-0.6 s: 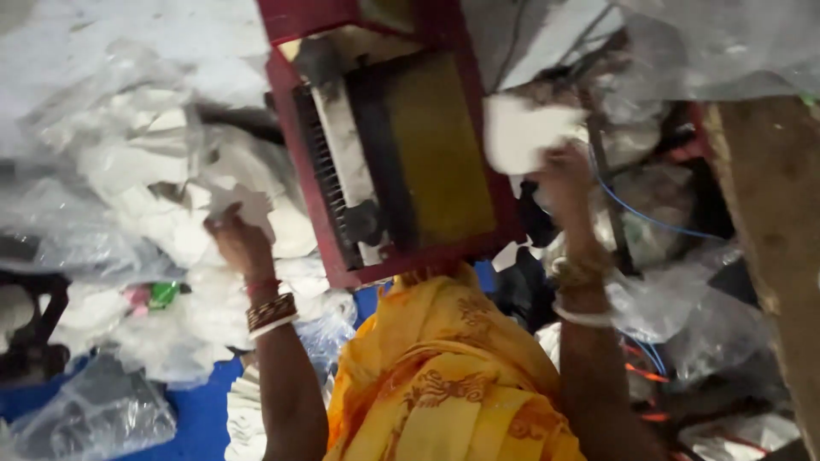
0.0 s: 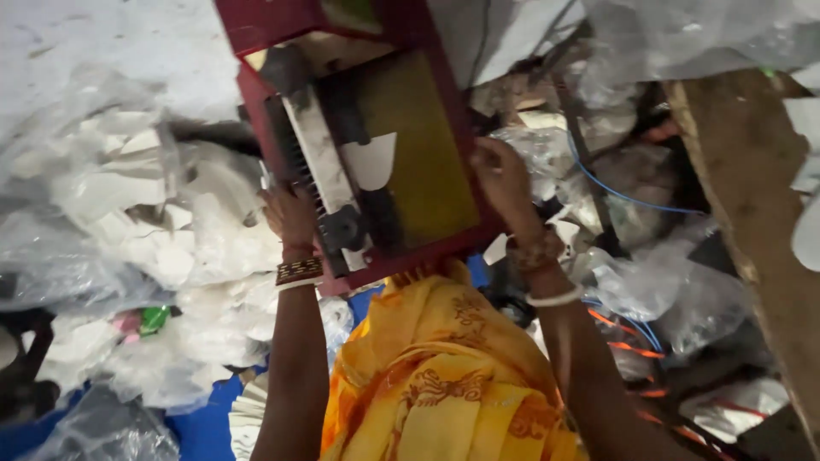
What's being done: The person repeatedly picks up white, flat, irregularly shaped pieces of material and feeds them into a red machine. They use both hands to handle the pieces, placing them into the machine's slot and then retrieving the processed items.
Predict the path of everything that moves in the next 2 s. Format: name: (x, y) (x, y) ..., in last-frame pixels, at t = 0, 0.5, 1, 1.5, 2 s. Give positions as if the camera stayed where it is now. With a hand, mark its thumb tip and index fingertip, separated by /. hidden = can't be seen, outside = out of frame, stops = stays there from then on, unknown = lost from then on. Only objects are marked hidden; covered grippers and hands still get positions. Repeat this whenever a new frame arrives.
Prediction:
white curved flat piece: (372, 161) (370, 159) (328, 173) (277, 191) (258, 212)
left hand: (298, 189)/(279, 182) (293, 190)/(285, 182) (286, 194)/(258, 192) (248, 207)/(195, 180) (239, 228)/(243, 220)
right hand: (470, 157)/(474, 139) (398, 181)/(396, 169) (636, 208)/(644, 196) (800, 231)/outside (818, 217)/outside

